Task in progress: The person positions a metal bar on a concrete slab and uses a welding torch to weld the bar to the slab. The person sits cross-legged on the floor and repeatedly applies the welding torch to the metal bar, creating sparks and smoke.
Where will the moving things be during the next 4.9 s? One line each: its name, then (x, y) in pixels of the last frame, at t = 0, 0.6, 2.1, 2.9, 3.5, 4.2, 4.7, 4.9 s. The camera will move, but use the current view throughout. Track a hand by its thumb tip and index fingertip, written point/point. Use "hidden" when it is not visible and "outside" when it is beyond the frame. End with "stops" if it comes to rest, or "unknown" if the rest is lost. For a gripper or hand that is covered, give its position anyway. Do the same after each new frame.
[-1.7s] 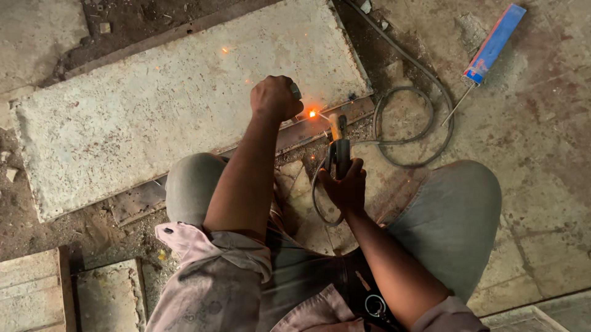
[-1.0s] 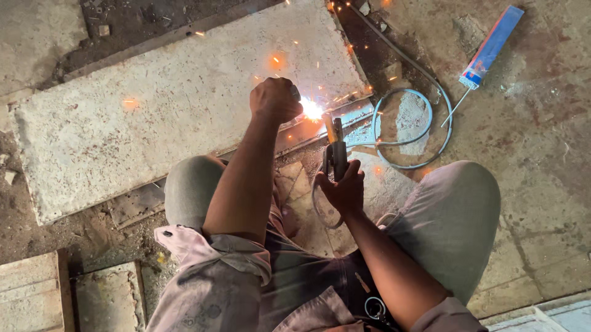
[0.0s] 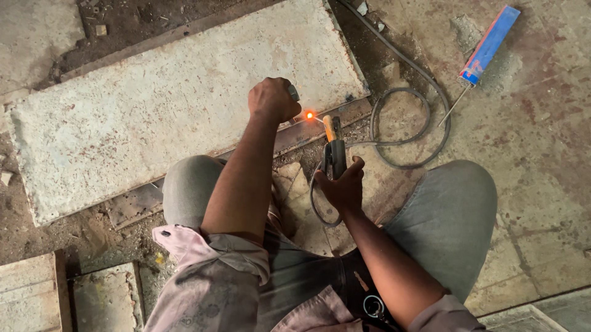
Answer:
black and orange welding electrode holder: (336, 154) (320, 149) (380, 140) (289, 128) (273, 135) (326, 144) (297, 152) (299, 152)
short metal bar tool with gray-green grip: (292, 97) (273, 104) (293, 101) (213, 133) (183, 157) (233, 118) (229, 119) (225, 121)
left hand: (290, 106)/(289, 96) (274, 111)/(267, 98) (290, 107)/(290, 95) (216, 144)/(206, 132) (180, 166)/(178, 156) (234, 124)/(228, 117) (226, 128)/(224, 119) (225, 128)/(220, 118)
right hand: (317, 174)/(356, 158) (323, 152)/(329, 157) (362, 148)/(361, 152) (277, 156)/(308, 146) (267, 166)/(299, 148) (309, 176)/(346, 163) (291, 184)/(317, 172) (292, 183)/(317, 173)

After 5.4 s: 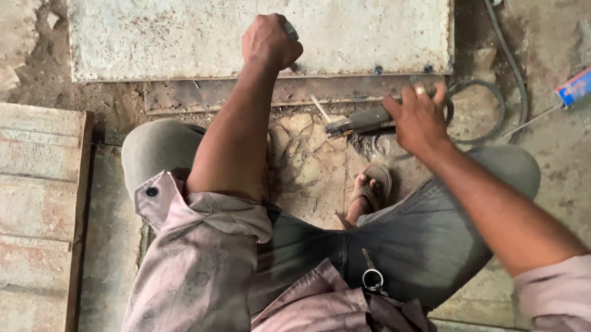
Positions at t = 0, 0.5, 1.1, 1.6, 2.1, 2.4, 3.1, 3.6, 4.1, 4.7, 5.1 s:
black and orange welding electrode holder: (371, 120) (359, 114) (354, 111) (351, 110) (358, 97) (343, 111) (339, 115) (336, 115) (340, 113) (337, 116) (355, 117)
short metal bar tool with gray-green grip: (291, 40) (309, 46) (314, 46) (312, 46) (306, 39) (305, 37) (311, 39) stops
left hand: (289, 46)/(286, 38) (303, 55)/(302, 48) (305, 54)/(305, 51) (309, 57)/(307, 49) (305, 50)/(300, 41) (301, 47)/(297, 37) (308, 47)/(303, 41) (310, 51)/(305, 44) (312, 50)/(309, 41) stops
right hand: (401, 127)/(386, 99) (381, 137)/(386, 100) (374, 133)/(376, 96) (372, 132)/(375, 94) (350, 130)/(386, 101) (324, 142)/(366, 127) (323, 145)/(361, 125) (321, 147)/(357, 128) (323, 145)/(356, 126) (321, 149)/(357, 128) (337, 132)/(353, 136)

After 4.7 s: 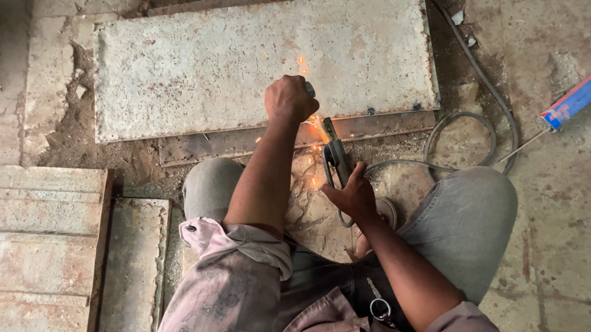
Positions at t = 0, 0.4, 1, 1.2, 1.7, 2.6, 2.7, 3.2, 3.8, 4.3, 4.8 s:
black and orange welding electrode holder: (336, 156) (354, 154) (339, 155) (344, 155) (341, 156) (338, 156) stops
right hand: (324, 187)/(356, 165) (338, 169)/(354, 171) (326, 185)/(358, 165) (331, 177)/(354, 170) (330, 175)/(352, 168) (325, 187)/(362, 165) (325, 186)/(360, 166) (327, 187)/(363, 164) (322, 186)/(358, 162) stops

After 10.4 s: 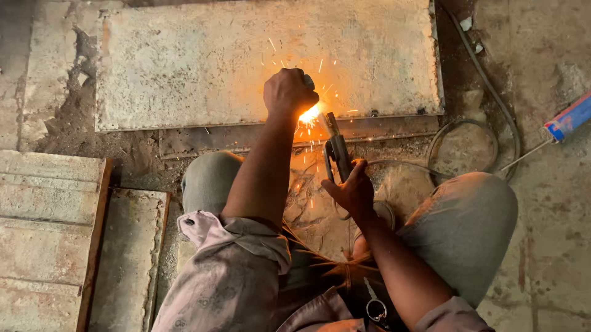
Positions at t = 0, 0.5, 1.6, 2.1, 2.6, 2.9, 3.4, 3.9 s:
black and orange welding electrode holder: (337, 151) (333, 152) (335, 151) (335, 150) (342, 138) (336, 136) (354, 122) (385, 117)
short metal bar tool with gray-green grip: (307, 86) (307, 86) (309, 85) (308, 86) (291, 87) (274, 99) (286, 81) (300, 90)
left hand: (309, 90)/(303, 91) (306, 95)/(303, 91) (308, 91)/(303, 89) (309, 86)/(302, 89) (291, 92)/(286, 85) (272, 96)/(270, 91) (284, 89)/(276, 81) (297, 94)/(296, 86)
right hand: (324, 181)/(356, 162) (323, 182)/(352, 164) (322, 178)/(352, 160) (321, 180)/(353, 160) (324, 162)/(356, 157) (318, 159)/(351, 152) (334, 142)/(359, 144) (359, 137)/(379, 143)

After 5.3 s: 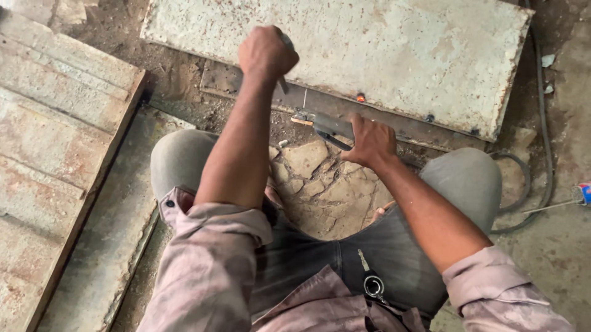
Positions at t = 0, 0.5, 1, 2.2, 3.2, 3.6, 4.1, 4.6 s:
black and orange welding electrode holder: (332, 128) (322, 126) (321, 126) (345, 104) (339, 109) (321, 127) (323, 122) (325, 123)
short metal bar tool with gray-green grip: (284, 58) (291, 49) (302, 46) stops
left hand: (280, 48)/(279, 57) (289, 54)/(286, 47) (302, 56)/(301, 49) (303, 48)/(299, 51) (307, 53)/(301, 43) (304, 51)/(300, 45) (302, 52)/(299, 52) (304, 53)/(299, 50)
right hand: (342, 158)/(357, 122) (334, 156)/(347, 117) (332, 155)/(346, 118) (338, 137)/(366, 120) (333, 140)/(362, 117) (327, 156)/(345, 122) stops

